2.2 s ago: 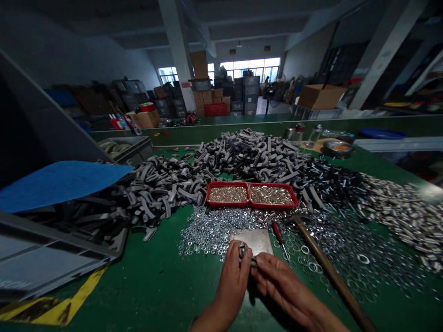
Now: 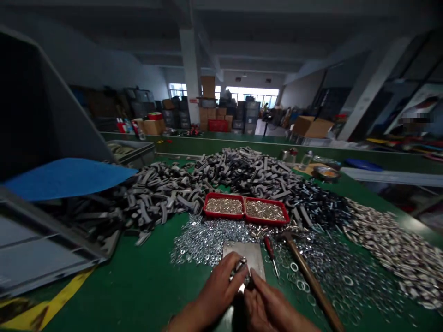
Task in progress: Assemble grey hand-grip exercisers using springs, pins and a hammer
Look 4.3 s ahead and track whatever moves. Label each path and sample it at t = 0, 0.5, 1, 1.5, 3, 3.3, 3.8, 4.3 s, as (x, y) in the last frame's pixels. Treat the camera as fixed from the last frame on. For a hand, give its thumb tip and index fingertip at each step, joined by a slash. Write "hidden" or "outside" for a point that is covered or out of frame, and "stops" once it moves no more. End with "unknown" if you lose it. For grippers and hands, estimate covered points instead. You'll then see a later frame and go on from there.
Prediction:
grey hand-grip exerciser: (241, 271) (236, 276) (236, 272) (242, 278) (241, 260) (241, 260) (241, 260) (242, 263)
wooden-handled claw hammer: (308, 275) (308, 275) (308, 275) (308, 275) (308, 275) (300, 255) (303, 271) (286, 267)
metal coil spring: (240, 265) (236, 270) (233, 264) (239, 274) (252, 259) (252, 259) (252, 259) hidden
left hand: (245, 267)/(246, 270) (241, 270)/(240, 278) (238, 266)/(239, 274) (243, 270)/(246, 274) (259, 209)/(260, 209) (261, 210)/(258, 207) (248, 230)/(250, 232) (244, 248)/(241, 253)
right hand: (251, 269)/(241, 310) (245, 279)/(237, 307) (242, 289)/(243, 300) (249, 278)/(243, 316) (293, 269)/(286, 270) (302, 267)/(301, 264) (302, 275)/(301, 276) (288, 279)/(284, 285)

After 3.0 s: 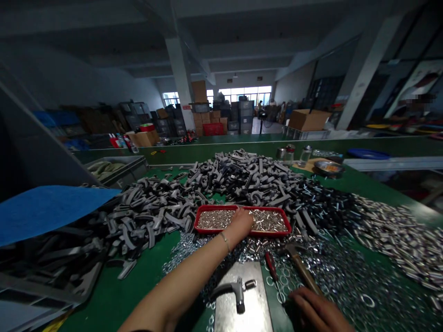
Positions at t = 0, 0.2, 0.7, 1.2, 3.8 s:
grey hand-grip exerciser: (234, 289) (234, 289) (234, 289) (238, 291) (231, 299)
wooden-handled claw hammer: (305, 273) (306, 275) (310, 299) (289, 299) (284, 297)
left hand: (255, 221)/(256, 220) (257, 220)/(254, 216) (243, 250)/(245, 251) (240, 272)/(237, 278) (201, 249)/(205, 250)
right hand: (299, 297)/(290, 297) (309, 290)/(308, 284) (310, 305)/(309, 303) (292, 316)/(289, 320) (234, 274)/(232, 292)

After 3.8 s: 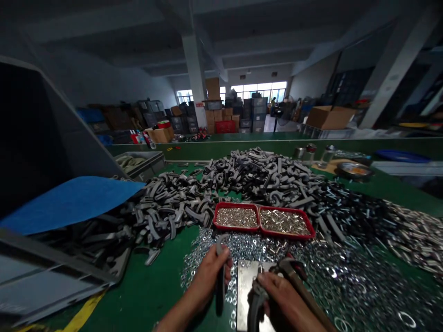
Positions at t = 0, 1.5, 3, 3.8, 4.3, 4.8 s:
grey hand-grip exerciser: (258, 299) (268, 329) (265, 326) (265, 324) (272, 319) (265, 321)
wooden-handled claw hammer: (305, 293) (305, 293) (305, 293) (302, 296) (318, 306) (335, 300)
grey hooked grip handle: (221, 281) (264, 324) (248, 310) (262, 293) (266, 291) (259, 297)
left hand: (227, 245)/(229, 247) outside/(263, 318) (256, 241)/(263, 240) (261, 300)/(262, 306) outside/(273, 307) (263, 330)/(253, 284)

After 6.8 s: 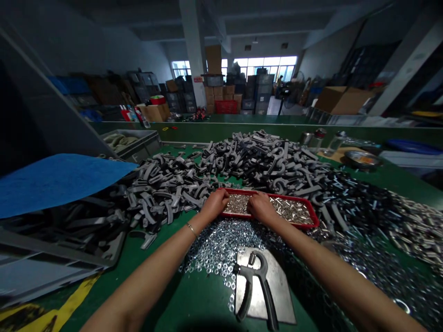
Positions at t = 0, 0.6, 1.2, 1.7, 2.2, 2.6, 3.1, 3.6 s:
wooden-handled claw hammer: (353, 275) (353, 275) (353, 275) (353, 275) (355, 283) (366, 276) (292, 302) hidden
grey hooked grip handle: (267, 292) (267, 294) (269, 302) (270, 304) (266, 299) (266, 299) (267, 305) (265, 302)
left hand: (227, 200)/(229, 200) (255, 270)/(253, 273) (242, 259)/(248, 258) (232, 205)/(231, 203) (234, 206)/(231, 200) (236, 203)/(234, 199) (249, 251)/(250, 256) (263, 255)/(264, 260)
right hand: (247, 208)/(249, 204) (247, 204)/(248, 201) (257, 274)/(256, 277) (259, 281)/(254, 280) (352, 296)/(357, 296) (362, 293)/(360, 279) (297, 317)/(287, 305) unknown

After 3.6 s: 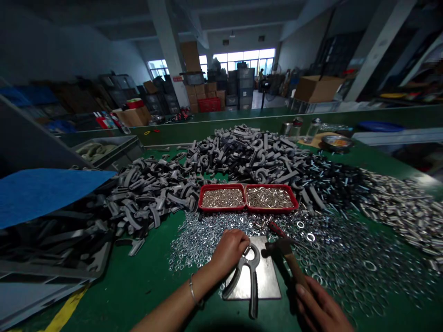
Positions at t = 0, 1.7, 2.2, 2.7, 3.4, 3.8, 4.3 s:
grey hand-grip exerciser: (246, 267) (245, 266) (132, 288) (128, 285) stops
wooden-handled claw hammer: hidden (277, 271) (310, 266) (344, 261) stops
grey hooked grip handle: (254, 283) (256, 282) (140, 298) (139, 289) stops
metal coil spring: hidden hidden hidden hidden (246, 237) (239, 270) (237, 298)
left hand: (248, 240)/(249, 245) (232, 259)/(233, 262) (136, 277)/(145, 274) (184, 260)/(190, 261) (202, 245)/(209, 243) (220, 262)/(221, 254) (217, 275)/(218, 280)

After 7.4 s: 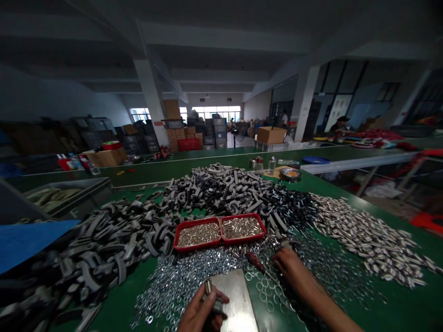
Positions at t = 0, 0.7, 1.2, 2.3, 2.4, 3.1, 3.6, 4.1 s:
grey grip handle with spring: (212, 300) (230, 284) (222, 292) (226, 284) (223, 277) (222, 298) (222, 304) (217, 314)
metal coil spring: (208, 287) (226, 278) (218, 284) (220, 276) (217, 270) (218, 290) (217, 293) (212, 303)
black-knobbed adjustment screw: hidden hidden hidden (307, 225) (301, 229) (239, 307) (236, 314) (229, 328)
left hand: (218, 289)/(221, 298) (231, 278)/(232, 272) (226, 282)/(228, 280) (227, 269)/(231, 279) (226, 266)/(230, 278) (226, 289)/(230, 298) (224, 292)/(226, 302) (220, 305)/(221, 316)
right hand: (275, 260)/(272, 265) (238, 283)/(240, 285) (235, 303)/(231, 298) (302, 224)/(303, 223) (294, 235)/(294, 231) (242, 317)/(237, 318) (233, 322)/outside outside

